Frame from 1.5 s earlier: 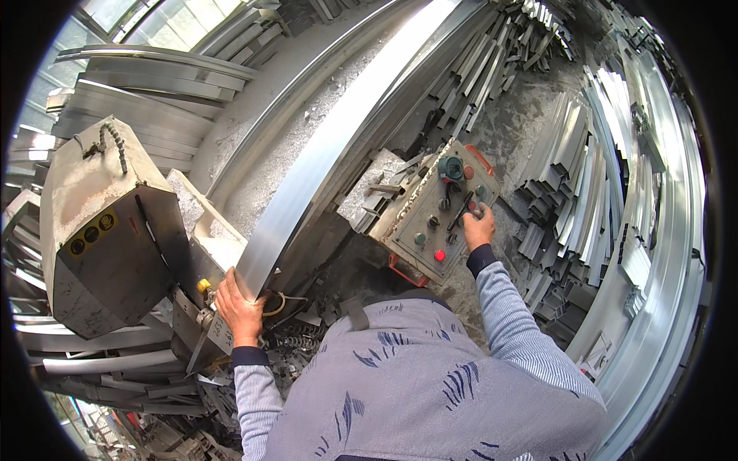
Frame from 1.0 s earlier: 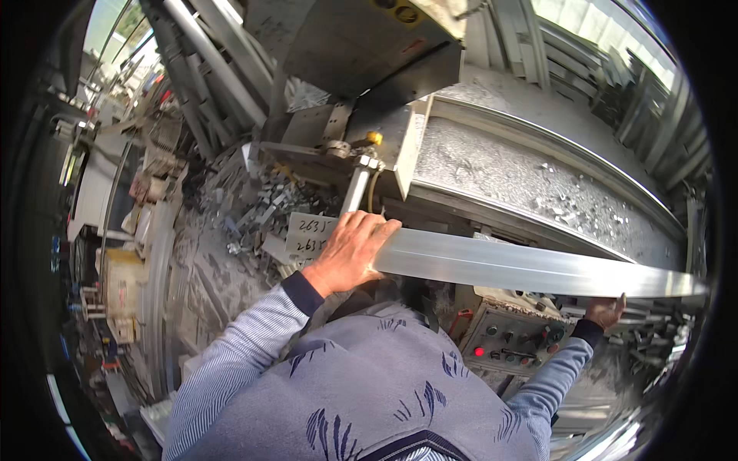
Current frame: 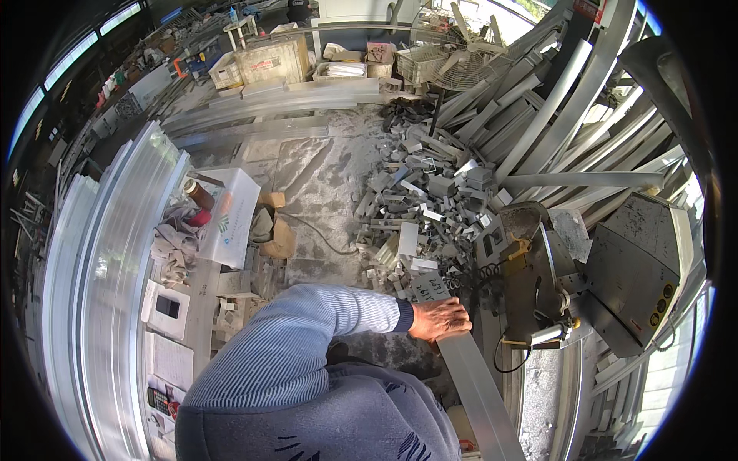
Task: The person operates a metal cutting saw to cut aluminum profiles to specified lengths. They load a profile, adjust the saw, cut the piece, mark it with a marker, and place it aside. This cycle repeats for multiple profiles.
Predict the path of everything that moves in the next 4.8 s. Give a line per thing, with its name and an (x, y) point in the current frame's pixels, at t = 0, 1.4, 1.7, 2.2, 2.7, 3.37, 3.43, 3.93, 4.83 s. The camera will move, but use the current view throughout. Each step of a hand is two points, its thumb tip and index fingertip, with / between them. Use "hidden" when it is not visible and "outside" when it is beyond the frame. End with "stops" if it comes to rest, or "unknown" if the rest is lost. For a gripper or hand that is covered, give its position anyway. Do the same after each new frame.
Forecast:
wide flat aluminum profile: (487, 413) (439, 186) (430, 139) (380, 96) (306, 49) (264, 43) (265, 41) (284, 29) (236, 51)
left hand: (434, 348)/(467, 326) (276, 284)/(271, 271) (277, 244)/(275, 236) (290, 179)/(289, 172) (275, 107)/(274, 105) (282, 27)/(271, 10) (283, 22)/(273, 7) (274, 28)/(269, 20) (222, 62)/(224, 57)
right hand: (557, 438)/(572, 428) (502, 172)/(514, 138) (464, 135)/(478, 119) (394, 84)/(407, 75) (304, 48)/(316, 39) (269, 59)/(271, 49) (269, 59)/(271, 50) (292, 40)/(299, 28) (292, 20)/(288, 14)

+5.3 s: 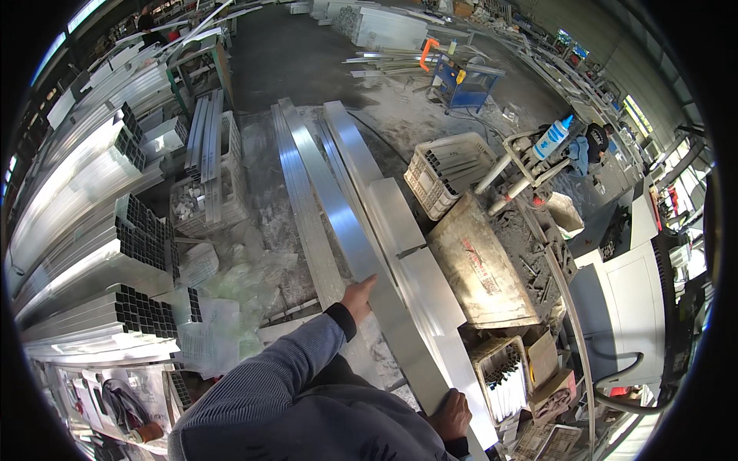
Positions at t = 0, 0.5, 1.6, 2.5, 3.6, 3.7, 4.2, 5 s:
wide flat aluminum profile: (383, 295) (379, 302) (391, 288) (406, 320) (372, 259) stops
left hand: (375, 273)/(377, 277) (371, 276)/(367, 280) (381, 276)/(377, 284) (320, 379)/(324, 372) (334, 381)/(332, 376) (330, 370)/(328, 366) (277, 412)/(274, 411) (248, 432)/(248, 428)
right hand: (420, 411)/(450, 395) outside (434, 419)/(451, 405) (426, 391)/(435, 385) (404, 444)/(406, 442) (416, 445)/(419, 443) (467, 356)/(458, 357) (404, 389)/(403, 382)

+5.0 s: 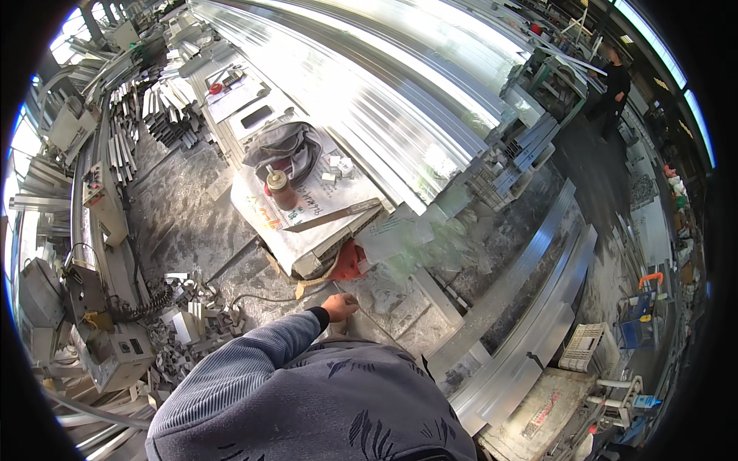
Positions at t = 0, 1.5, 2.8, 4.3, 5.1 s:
long narrow aluminum tube: hidden (340, 78) (290, 66) (335, 32) (427, 38)
left hand: (356, 308)/(354, 304) (320, 297)/(316, 301) (309, 85)/(319, 90) (354, 50)/(356, 55) (366, 212)/(365, 215)
right hand: (423, 413)/(428, 408) (460, 183)/(454, 191) (478, 294)/(476, 293) (498, 240)/(512, 240) (517, 119)/(520, 108)

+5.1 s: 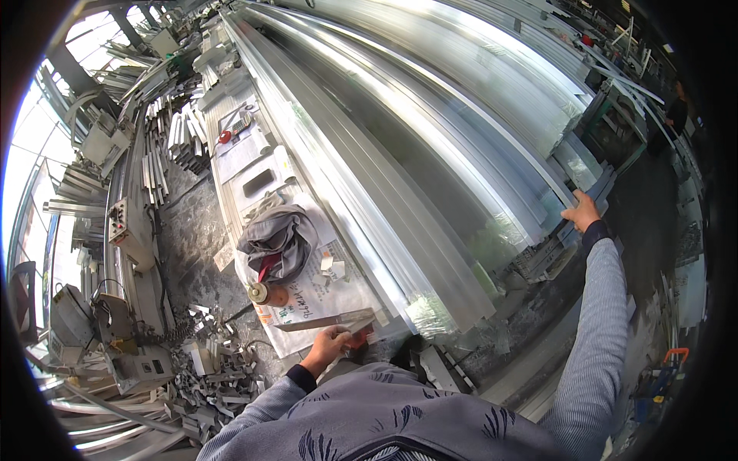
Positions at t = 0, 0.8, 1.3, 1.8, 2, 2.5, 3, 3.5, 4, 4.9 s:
long narrow aluminum tube: (452, 92) (460, 104) (449, 94) (440, 90) (437, 90) (410, 83) stops
left hand: (348, 334)/(350, 333) (357, 358)/(354, 353) (365, 360)/(361, 355) (349, 364)/(344, 363) (348, 366)/(343, 363) (352, 359)/(348, 354) (323, 355)/(321, 353) (281, 395)/(282, 395) (305, 396)/(306, 395) (309, 421)/(309, 421)
right hand: (565, 215)/(572, 194) (564, 226)/(564, 229) (556, 216)/(566, 212) (542, 197)/(544, 191) (541, 200)/(544, 193) (541, 266)/(549, 253) (496, 307)/(497, 308) (512, 290)/(509, 295) (509, 283)/(506, 295) (484, 289)/(479, 288)

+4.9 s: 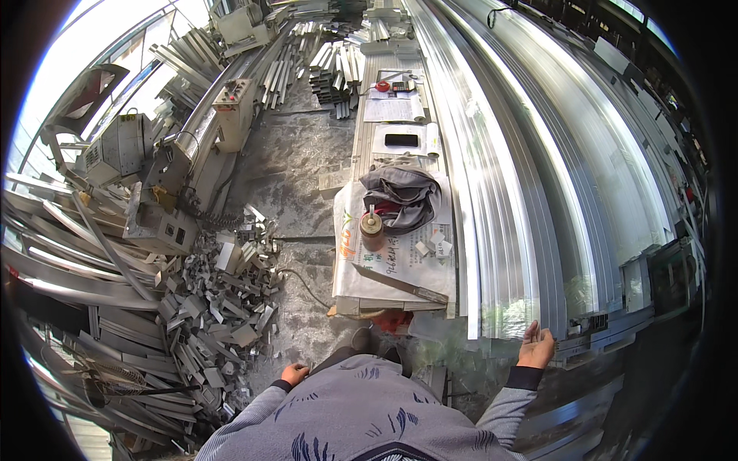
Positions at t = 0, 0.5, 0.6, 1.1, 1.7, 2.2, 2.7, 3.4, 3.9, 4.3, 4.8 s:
pair of long aluminum tubes: (512, 161) (512, 161) (512, 154) (504, 151) (431, 114) (358, 110) (285, 125) (255, 97) (271, 95) (274, 88) (284, 77)
left hand: (308, 369)/(305, 369) (307, 364)/(305, 362) (306, 361)/(305, 359) (305, 353)/(304, 352) (464, 315)/(456, 329) (346, 298)/(363, 302) (218, 267)/(232, 268) (172, 274)/(188, 278) (177, 286)/(190, 295) (210, 188)/(216, 191) (199, 230)/(203, 229)
right hand: (546, 328)/(541, 326) (546, 325)/(542, 323) (547, 323)/(544, 322) (553, 323)/(551, 319) (453, 352)/(453, 324) (395, 381)/(391, 364) (328, 349)/(327, 340) (235, 172)/(236, 170) (222, 162)/(223, 168) (211, 177)/(212, 184) (249, 118)/(250, 125)

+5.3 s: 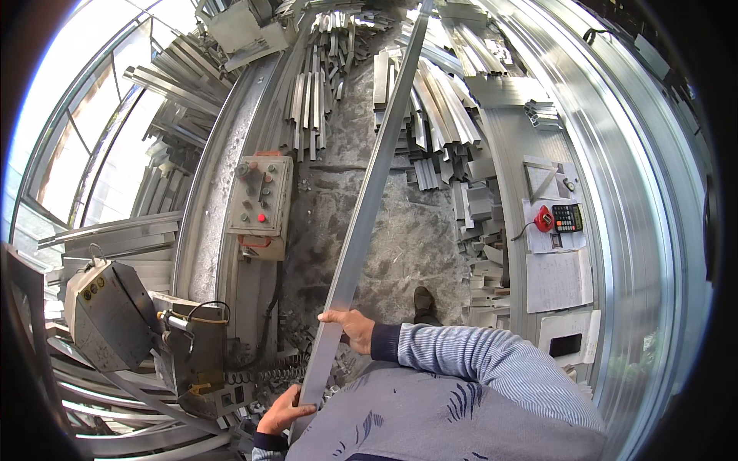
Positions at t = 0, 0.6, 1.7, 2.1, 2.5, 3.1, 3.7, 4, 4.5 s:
pair of long aluminum tubes: (381, 161) (381, 109) (384, 35) (388, 40) (384, 45) (331, 36) (287, 39) (282, 35) (266, 27)
left hand: (312, 410)/(309, 395) (312, 344)/(306, 338) (295, 269)/(286, 278) (274, 340)/(257, 331) (285, 362)/(266, 353) (280, 330)/(259, 324) (253, 284)/(235, 284) (247, 240)/(234, 245) (218, 130)/(215, 133)
right hand: (320, 315)/(318, 318) (367, 132)/(363, 139) (391, 46)/(376, 51) (393, 49)/(371, 42) (387, 43)/(365, 44) (337, 33)/(319, 31) (294, 37)/(277, 41) (286, 33)/(272, 38) (270, 30)/(263, 39)

